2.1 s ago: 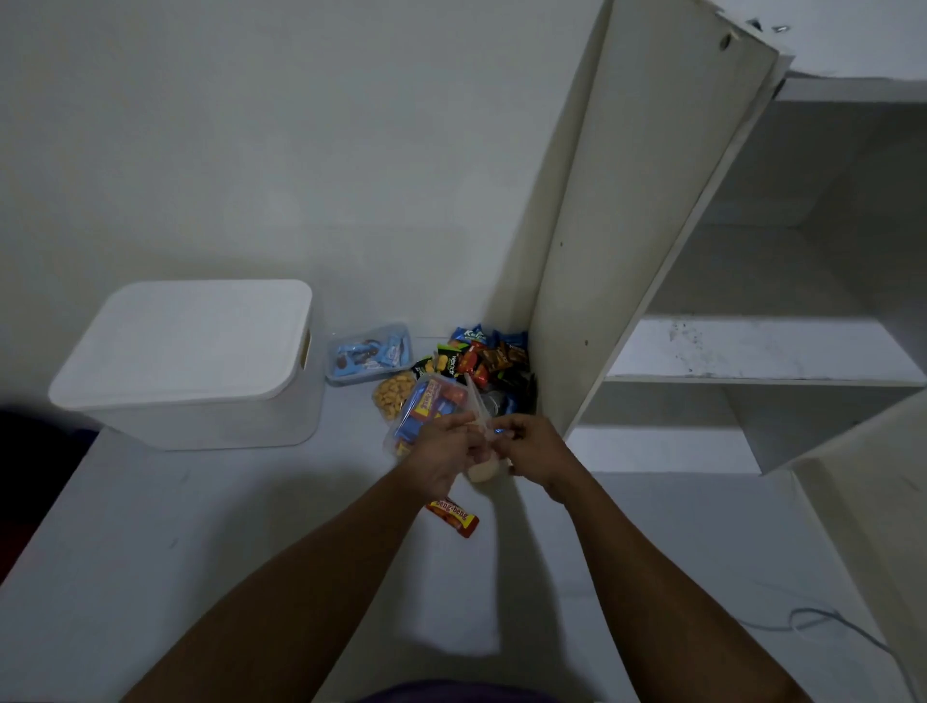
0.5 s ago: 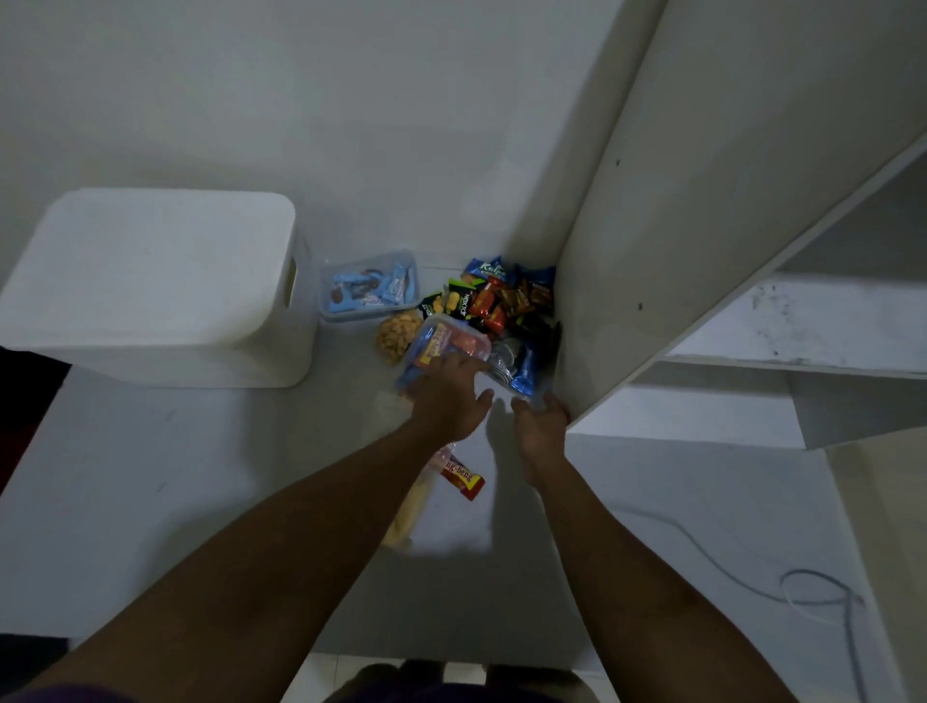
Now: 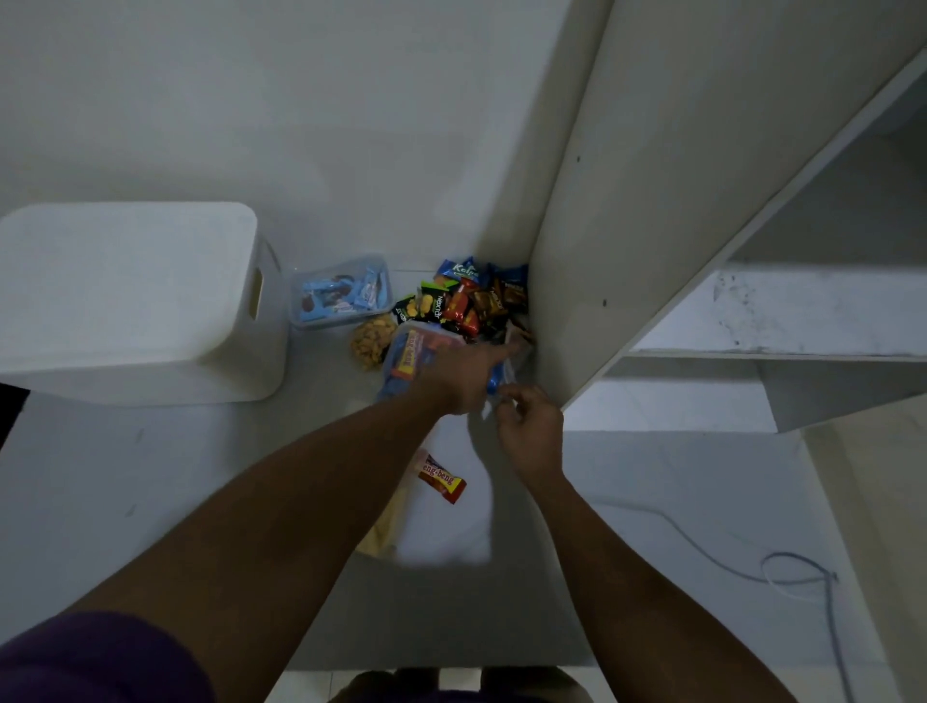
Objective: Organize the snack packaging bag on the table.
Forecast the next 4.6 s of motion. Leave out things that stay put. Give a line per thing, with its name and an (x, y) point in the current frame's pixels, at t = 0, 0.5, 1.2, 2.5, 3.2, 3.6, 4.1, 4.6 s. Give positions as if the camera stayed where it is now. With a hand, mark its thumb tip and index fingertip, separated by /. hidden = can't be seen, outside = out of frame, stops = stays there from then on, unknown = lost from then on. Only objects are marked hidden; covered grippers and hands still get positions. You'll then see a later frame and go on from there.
clear zip bag of dark cookies: (500, 380) (491, 380) (469, 399) (446, 393) (440, 386) (466, 412) (455, 461) (457, 458)
left hand: (480, 381)/(510, 344) (483, 342)/(485, 336) (486, 346)/(481, 344) (457, 332)/(470, 342) (424, 309)/(443, 325) (460, 346)/(453, 363) (466, 413)/(469, 400) (463, 413)/(467, 403)
right hand: (506, 400)/(500, 393) (520, 362)/(522, 357) (503, 344)/(494, 347) (481, 356)/(474, 352) (463, 351)/(490, 392) (451, 391)/(488, 418) (460, 422)/(466, 428) (481, 420)/(474, 438)

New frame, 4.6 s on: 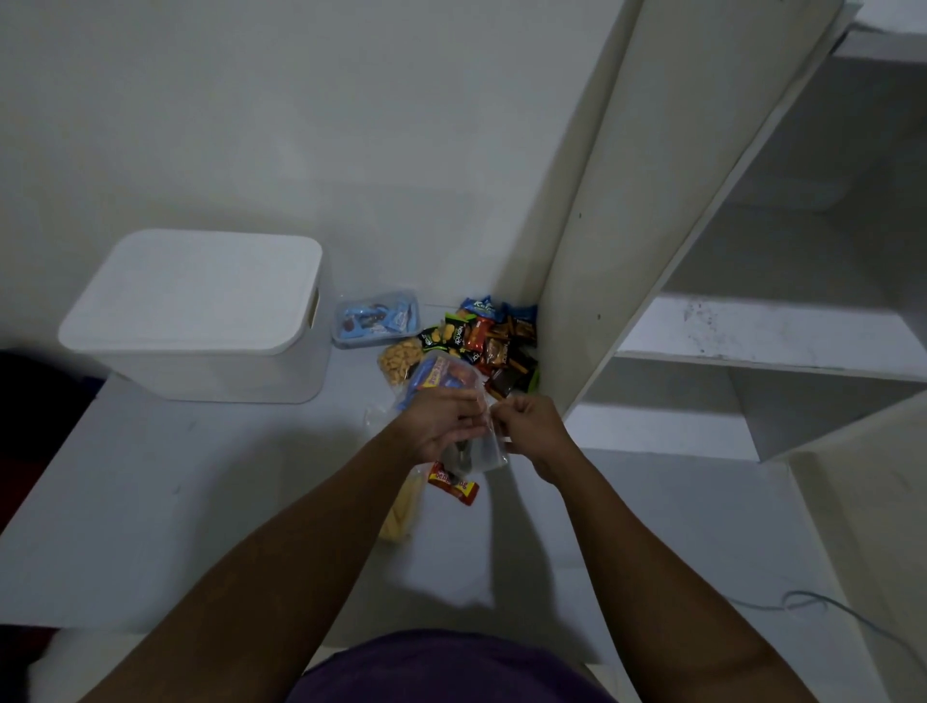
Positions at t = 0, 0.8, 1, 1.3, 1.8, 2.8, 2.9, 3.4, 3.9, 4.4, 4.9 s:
clear zip bag of dark cookies: (475, 444) (466, 436) (465, 445) (464, 439) (478, 427) (457, 511) stops
clear zip bag of small golden crackers: (401, 361) (401, 361) (401, 361) (401, 361) (401, 361) (401, 361) (401, 361) (400, 354) (399, 356) (422, 361) (474, 389)
clear tub of blue and red snack packets: (442, 378) (442, 378) (442, 378) (442, 378) (442, 378) (442, 378) (442, 378) (443, 345) (472, 368) (478, 389) (478, 389)
left hand: (482, 406)/(485, 400) (467, 399)/(473, 391) (474, 414)/(473, 394) (476, 424)/(472, 384) (466, 402)/(460, 364) (416, 403)/(403, 400) (406, 388)/(394, 384) (409, 371)/(389, 384) (397, 351)/(401, 354) (406, 356)/(404, 357) (468, 388)/(454, 405)
right hand: (496, 413)/(490, 427) (485, 414)/(480, 419) (487, 429)/(481, 422) (494, 429)/(484, 420) (505, 398)/(487, 403) (485, 419)/(494, 404) (476, 404)/(475, 396) (413, 381)/(416, 374) (409, 389)/(420, 363) (442, 341)/(434, 336) (486, 363)/(478, 337)

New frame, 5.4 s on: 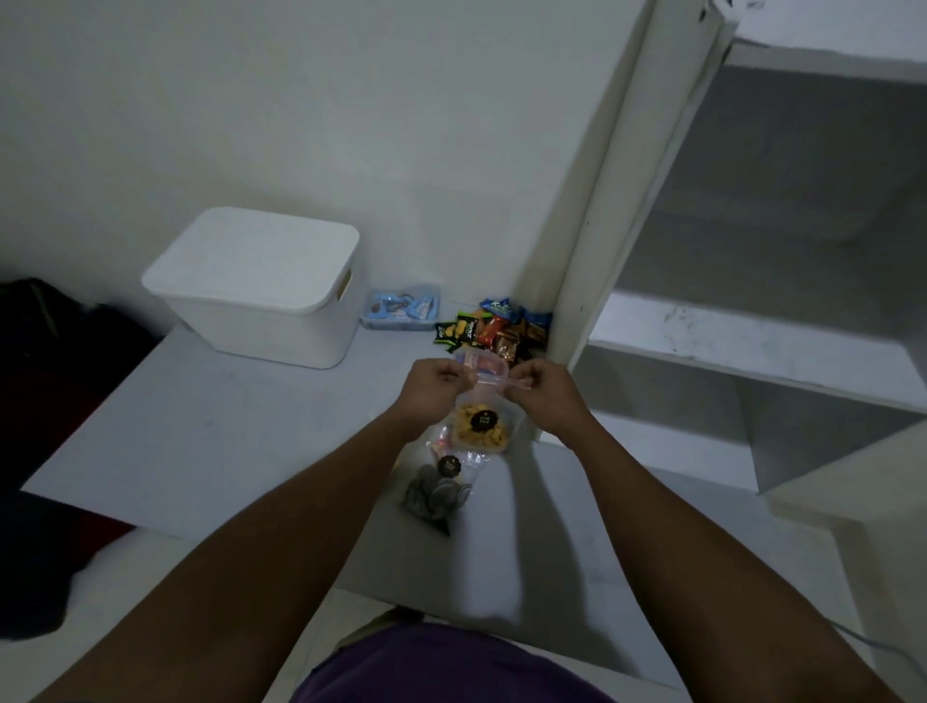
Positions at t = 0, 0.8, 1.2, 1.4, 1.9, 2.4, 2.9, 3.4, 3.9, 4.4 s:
clear zip bag of small golden crackers: (482, 416) (481, 421) (490, 419) (495, 409) (475, 419) (476, 432) (473, 451) (486, 460) (482, 457) (493, 469)
left hand: (470, 382)/(471, 382) (489, 390)/(493, 364) (488, 391)/(491, 363) (473, 383)/(473, 352) (449, 380)/(450, 355) (472, 397)/(475, 377) (481, 410)/(475, 418) (485, 434)/(488, 438) (485, 443)/(484, 430) (473, 438)/(469, 437)
right hand: (500, 391)/(510, 382) (501, 385)/(505, 399) (512, 386)/(504, 386) (528, 375)/(520, 376) (508, 391)/(506, 396) (493, 400)/(488, 404) (489, 424)/(482, 431) (499, 436)/(494, 439) (501, 447)/(494, 452) (523, 416)/(508, 420)

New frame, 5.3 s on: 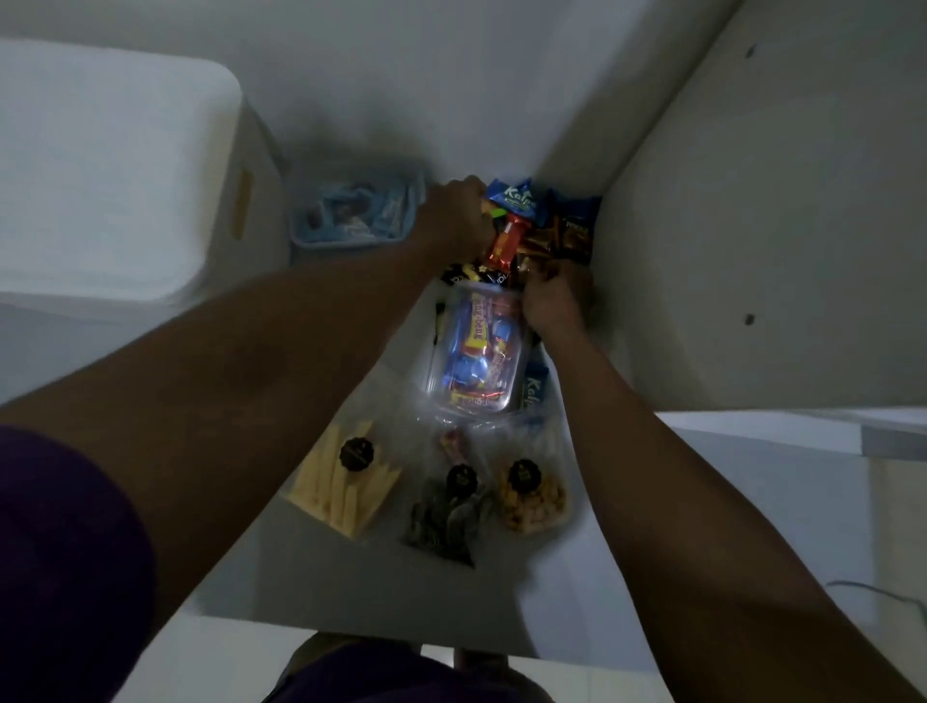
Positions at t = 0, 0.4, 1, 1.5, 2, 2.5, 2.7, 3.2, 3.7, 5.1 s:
clear zip bag of orange snacks: (488, 209) (495, 230) (465, 198) (466, 330) (519, 448) (507, 449) (513, 461) (510, 436) (503, 444) (498, 468)
left hand: (492, 214)/(480, 202) (508, 222)/(483, 211) (443, 197)/(452, 196) (431, 357)/(425, 354) (515, 436)/(507, 420) (555, 464)/(530, 444) (567, 459)/(535, 451) (514, 427)/(498, 411) (500, 431)/(500, 429) (511, 482)/(499, 447)
right hand: (530, 268)/(533, 274) (519, 274)/(554, 247) (503, 231)/(512, 219) (532, 333)/(544, 299) (573, 427)/(569, 401) (561, 442)/(570, 465) (568, 441)/(569, 446) (611, 423)/(612, 452) (566, 461)/(576, 476) (534, 507)/(526, 486)

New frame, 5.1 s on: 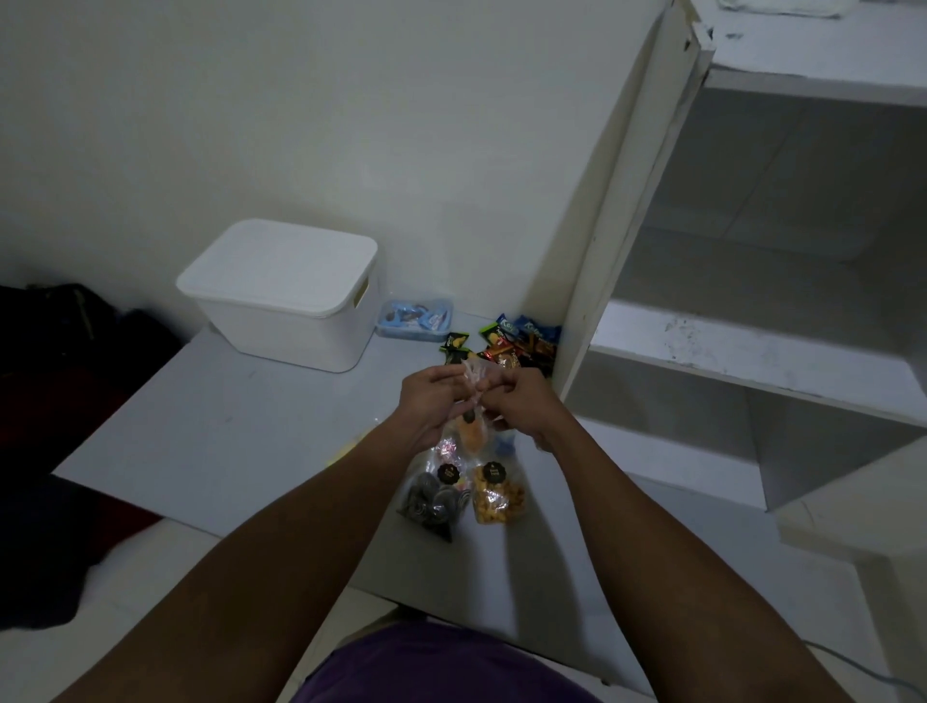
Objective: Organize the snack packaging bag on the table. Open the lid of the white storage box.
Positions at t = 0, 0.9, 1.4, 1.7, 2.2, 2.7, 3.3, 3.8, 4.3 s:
clear zip bag of orange snacks: (471, 417) (472, 422) (466, 415) (457, 435) (438, 460) (411, 451) stops
white storage box lid: (281, 265) (281, 265) (281, 265) (281, 265) (281, 265) (281, 265) (276, 262) (283, 251) (276, 224)
left hand: (472, 390)/(469, 374) (469, 403)/(463, 388) (454, 397)/(433, 377) (439, 416)/(439, 425) (426, 446)/(410, 436) (379, 355)/(364, 351) (213, 263)/(191, 288) (218, 269)/(215, 272) (208, 262)/(198, 255)
right hand: (483, 406)/(481, 399) (476, 413)/(479, 402) (496, 392)/(481, 374) (497, 382)/(483, 390) (477, 424)/(480, 424) (426, 355)/(438, 353) (330, 279)/(342, 292) (333, 278)/(337, 283) (318, 275)/(338, 269)

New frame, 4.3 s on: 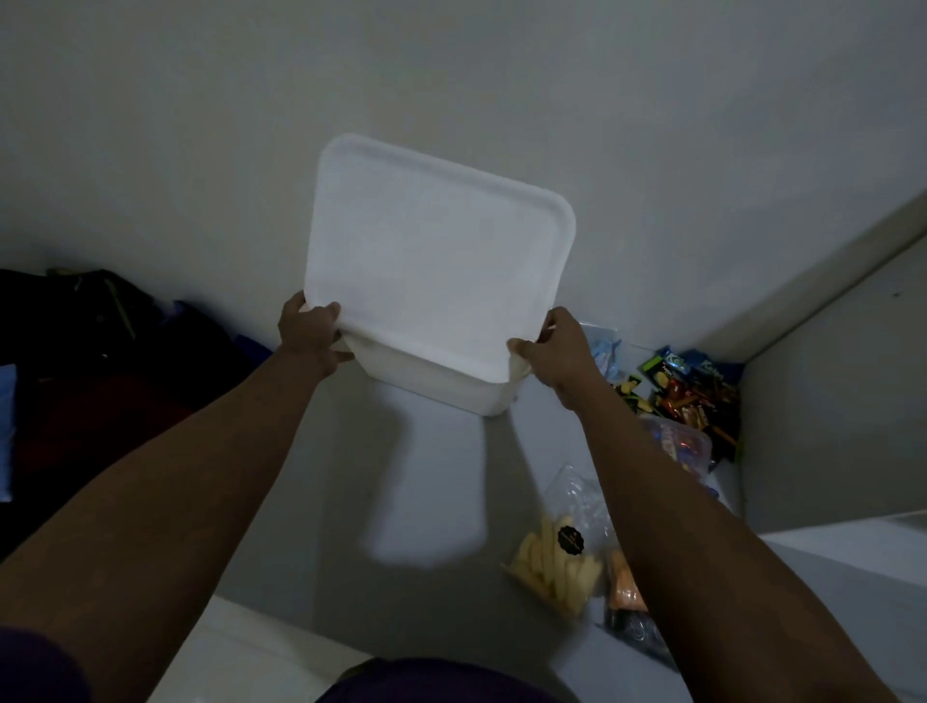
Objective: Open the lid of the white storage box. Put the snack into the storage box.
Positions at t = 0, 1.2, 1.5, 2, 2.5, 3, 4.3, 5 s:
clear zip bag of yellow stick snacks: (562, 551) (562, 551) (562, 551) (562, 551) (581, 561) (567, 538) (467, 288) (493, 305)
clear zip bag of orange snacks: (623, 583) (623, 583) (623, 583) (623, 583) (644, 564) (651, 546) (524, 321) (503, 338)
white storage box lid: (435, 258) (343, 477) (373, 474) (377, 467) (401, 467) stops
left hand: (339, 306)/(317, 290) (276, 534)/(233, 521) (314, 517)/(261, 495) (383, 496)/(350, 468) (620, 591)/(576, 538) (592, 584)/(555, 519) (467, 256)/(458, 276) (493, 310)/(483, 301)
right hand: (510, 340)/(532, 329) (429, 503)/(443, 450) (445, 518)/(467, 475) (487, 510)/(489, 502) (642, 541)/(674, 527) (651, 552)/(663, 541) (543, 279)/(538, 301) (520, 314)/(520, 327)

